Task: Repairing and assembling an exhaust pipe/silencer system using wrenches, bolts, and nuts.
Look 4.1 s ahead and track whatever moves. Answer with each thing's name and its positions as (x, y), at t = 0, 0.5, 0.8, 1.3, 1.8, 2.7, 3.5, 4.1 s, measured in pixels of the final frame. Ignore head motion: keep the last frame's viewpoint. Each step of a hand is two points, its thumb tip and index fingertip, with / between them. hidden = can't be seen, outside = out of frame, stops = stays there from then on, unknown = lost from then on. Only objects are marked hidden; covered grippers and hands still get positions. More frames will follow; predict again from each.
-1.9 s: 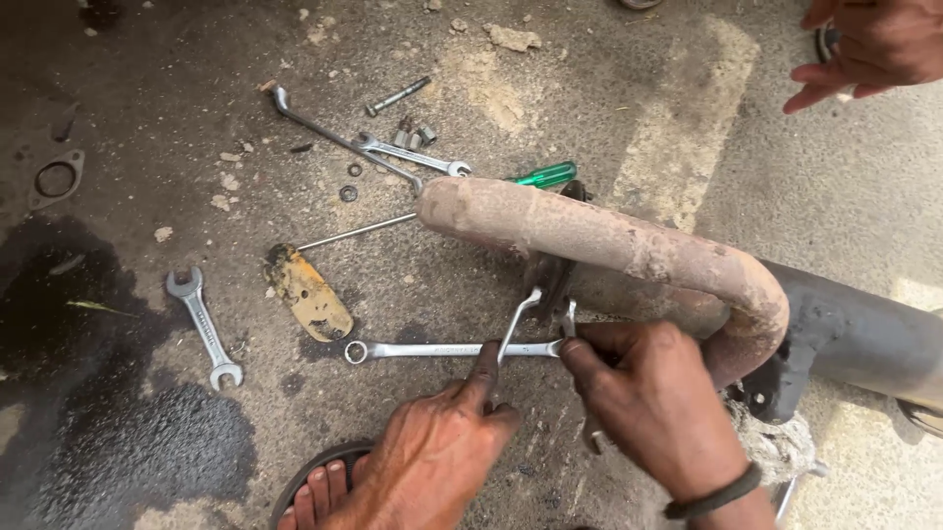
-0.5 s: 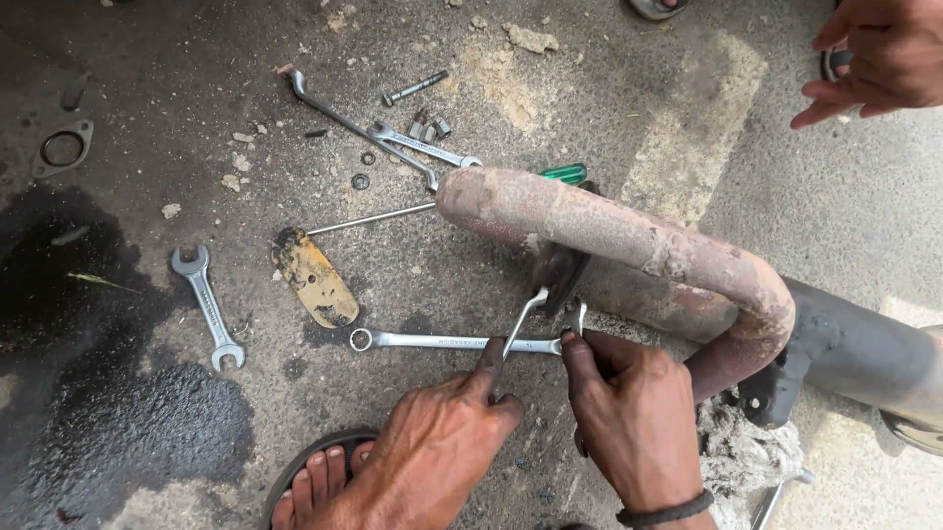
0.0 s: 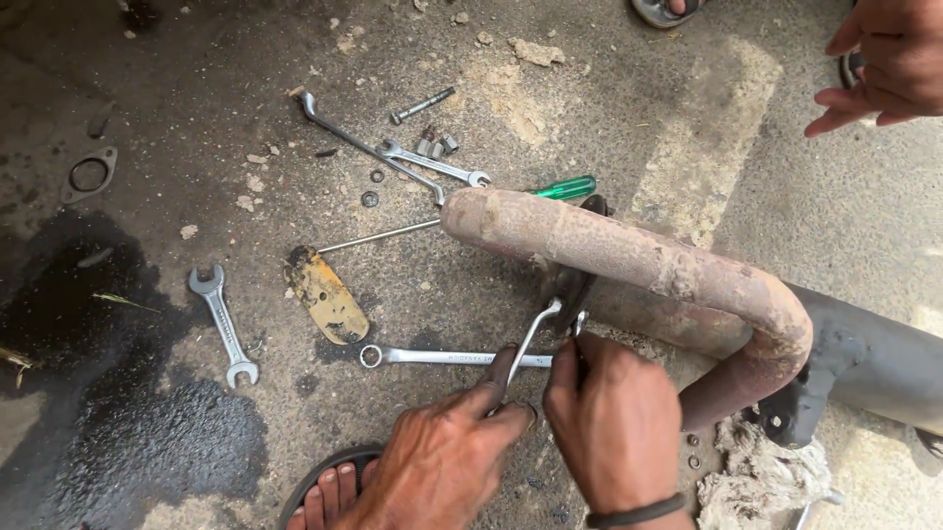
small open-end wrench: (578, 327) (580, 356) (580, 335) (574, 325) (585, 349) (577, 362) (578, 329) (595, 335)
left hand: (483, 438)/(515, 420) (467, 440)/(509, 425) (470, 440)/(500, 439) (475, 447)/(503, 432) (478, 452)/(497, 446) (477, 447)/(509, 423) (478, 454)/(509, 430) (476, 443)/(504, 435)
right hand: (565, 347)/(574, 369) (565, 366)/(575, 370) (575, 355)/(576, 361) (564, 346)/(576, 332) (578, 365)/(580, 365) (572, 382)/(574, 380) (573, 353)/(583, 339) (587, 357)/(597, 367)

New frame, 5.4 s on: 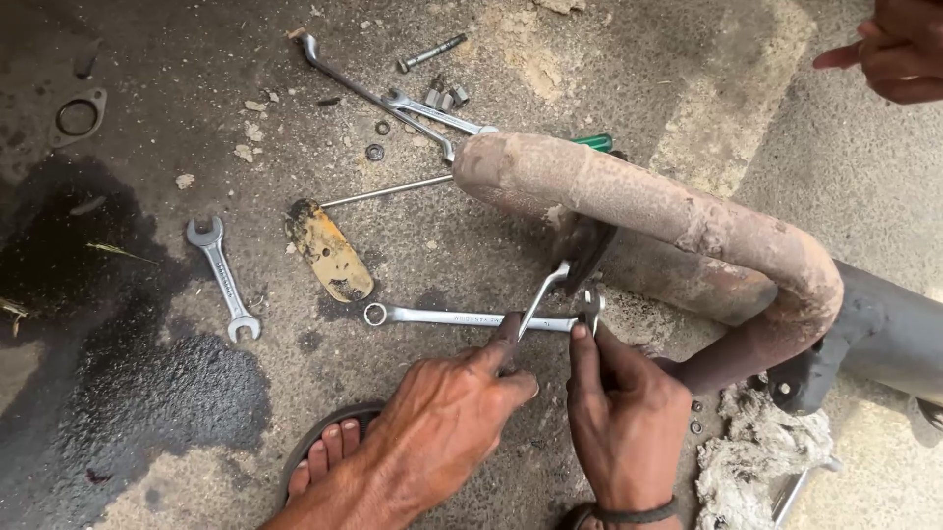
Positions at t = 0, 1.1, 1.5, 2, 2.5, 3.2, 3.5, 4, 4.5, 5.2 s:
small open-end wrench: (592, 317) (599, 318) (606, 296) (608, 319) (607, 291) (600, 319) (608, 288) (597, 328) (608, 295) (602, 317)
left hand: (483, 412)/(514, 390) (485, 404)/(521, 390) (504, 399)/(524, 388) (504, 411)/(530, 389) (487, 392)/(526, 387) (492, 392)/(521, 388) (487, 388)/(525, 387) (490, 403)/(527, 387) stops
right hand: (585, 333)/(593, 330) (588, 330)/(596, 322) (591, 306)/(596, 355) (596, 333)/(605, 313) (599, 309)/(603, 329) (589, 331)/(592, 329) (594, 299)/(607, 347) (588, 339)/(593, 323) (597, 310)/(598, 336) (588, 325)/(589, 325)

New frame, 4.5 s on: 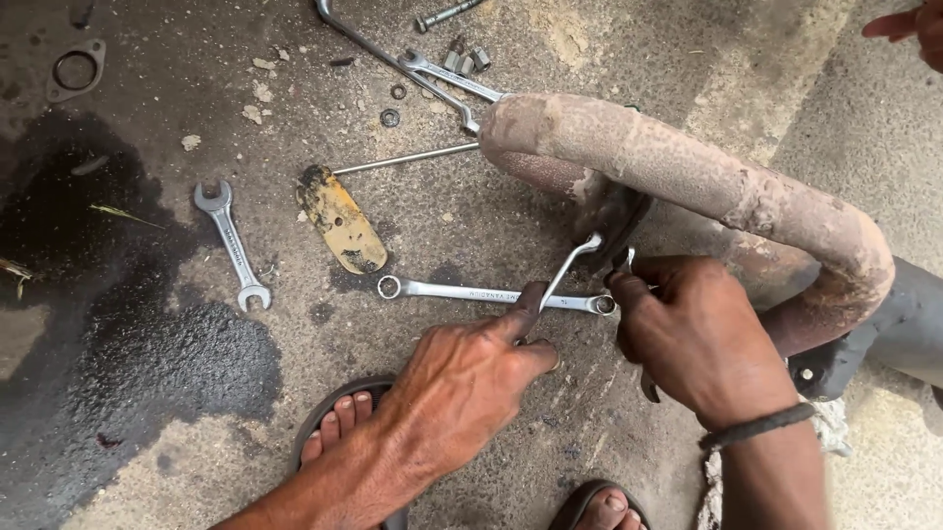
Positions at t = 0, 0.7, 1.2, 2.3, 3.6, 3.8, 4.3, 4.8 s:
small open-end wrench: (628, 262) (621, 285) (625, 261) (621, 269) (626, 260) (614, 268) (618, 262) (624, 269)
left hand: (502, 368)/(538, 362) (498, 368)/(531, 361) (507, 370)/(528, 369) (493, 367)/(530, 353) (502, 370)/(509, 364) (503, 381)/(511, 364) (506, 390)/(513, 369) (515, 382)/(522, 361)
right hand: (616, 277)/(614, 305) (607, 292)/(605, 293) (611, 276)/(612, 311) (606, 278)/(604, 297) (613, 271)/(630, 286) (595, 278)/(612, 278) (607, 264)/(606, 279) (606, 289)/(613, 295)

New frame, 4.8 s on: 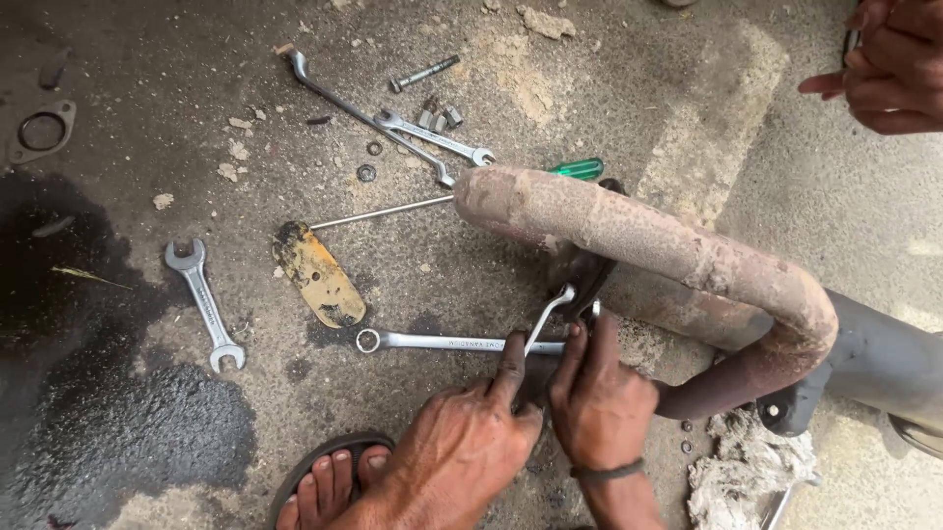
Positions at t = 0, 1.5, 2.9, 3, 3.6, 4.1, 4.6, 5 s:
offset ring wrench: (536, 330) (527, 335) (525, 318) (524, 322) (526, 324) (528, 348) (533, 331) (521, 397)
small open-end wrench: (594, 314) (589, 334) (589, 298) (587, 305) (589, 322) (580, 318) (583, 315) (615, 353)
left hand: (499, 433)/(504, 410) (472, 436)/(508, 435) (477, 422)/(513, 423) (475, 424)/(509, 426) (475, 427)/(515, 426) (516, 457)/(521, 456) (477, 436)/(507, 439) (535, 370)/(516, 286)
right hand: (579, 334)/(586, 338) (586, 346)/(592, 328) (585, 310)/(584, 324) (580, 312)/(584, 307) (582, 333)/(585, 321) (569, 327)/(583, 314) (564, 338)/(581, 325) (602, 363)/(596, 360)

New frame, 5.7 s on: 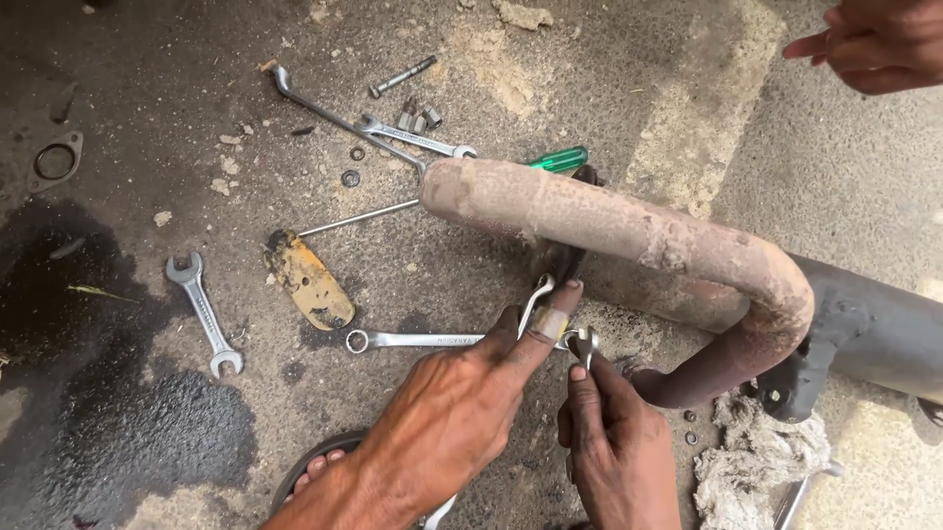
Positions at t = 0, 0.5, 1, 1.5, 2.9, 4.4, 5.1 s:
offset ring wrench: (526, 317) (530, 309) (530, 310) (532, 290) (546, 287) (536, 293) (534, 289)
small open-end wrench: (586, 355) (586, 309) (586, 303) (609, 338) (571, 313) (570, 309) (572, 302)
left hand: (504, 388)/(565, 280) (492, 388)/(561, 298) (492, 378)/(556, 312) (520, 340)/(526, 279) (517, 352)/(527, 281) (514, 360)/(524, 286) (513, 349)/(524, 278)
right hand: (573, 369)/(571, 362) (585, 324)/(587, 314) (573, 333)/(593, 304) (595, 357)/(609, 336) (559, 332)/(582, 302) (564, 324)/(580, 326) (553, 327)/(563, 325)

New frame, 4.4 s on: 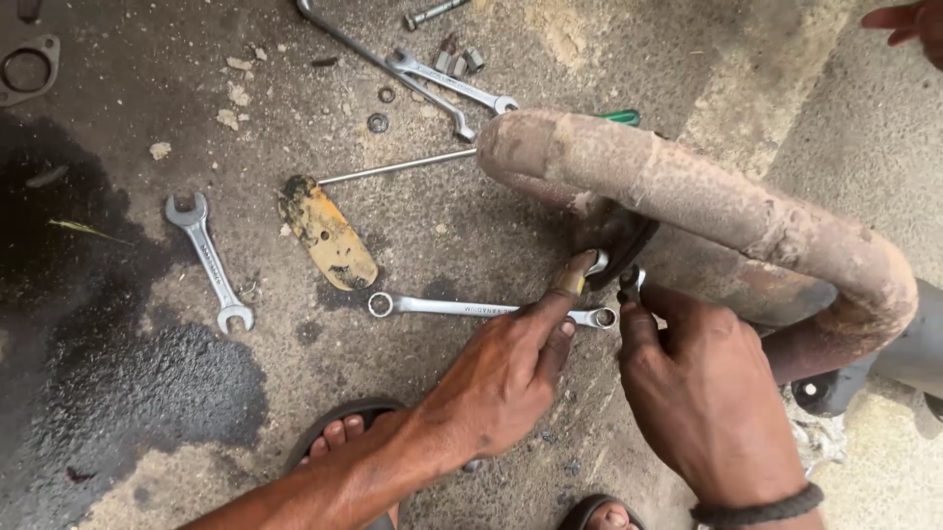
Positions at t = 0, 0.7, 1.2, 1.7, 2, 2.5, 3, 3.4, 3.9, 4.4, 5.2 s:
offset ring wrench: (595, 265) (591, 260) (561, 330) (531, 378) (514, 402) (482, 317) (494, 311) (501, 317) (500, 318) (502, 316) (581, 249)
small open-end wrench: (634, 286) (621, 277) (614, 377) (551, 376) (538, 361) (656, 366) (659, 313) (627, 308) (637, 306) (663, 312) (653, 330)
left hand: (566, 336)/(580, 256) (563, 324)/(578, 247) (558, 364)/(581, 336) (539, 359)/(559, 352) (533, 363)/(549, 354) (490, 340)/(491, 299) (502, 332)/(502, 313) (506, 343)/(511, 316) (505, 342)/(511, 319) (501, 344)/(505, 322) (546, 322)/(555, 268)
right hand: (630, 302)/(640, 305) (598, 303)/(607, 301) (602, 380)/(586, 372) (579, 400)/(607, 343) (565, 404)/(542, 370) (630, 398)/(589, 397) (621, 346)/(590, 329) (620, 332)/(589, 323) (618, 337)/(582, 325) (633, 341)/(598, 338) (655, 358)/(618, 356)

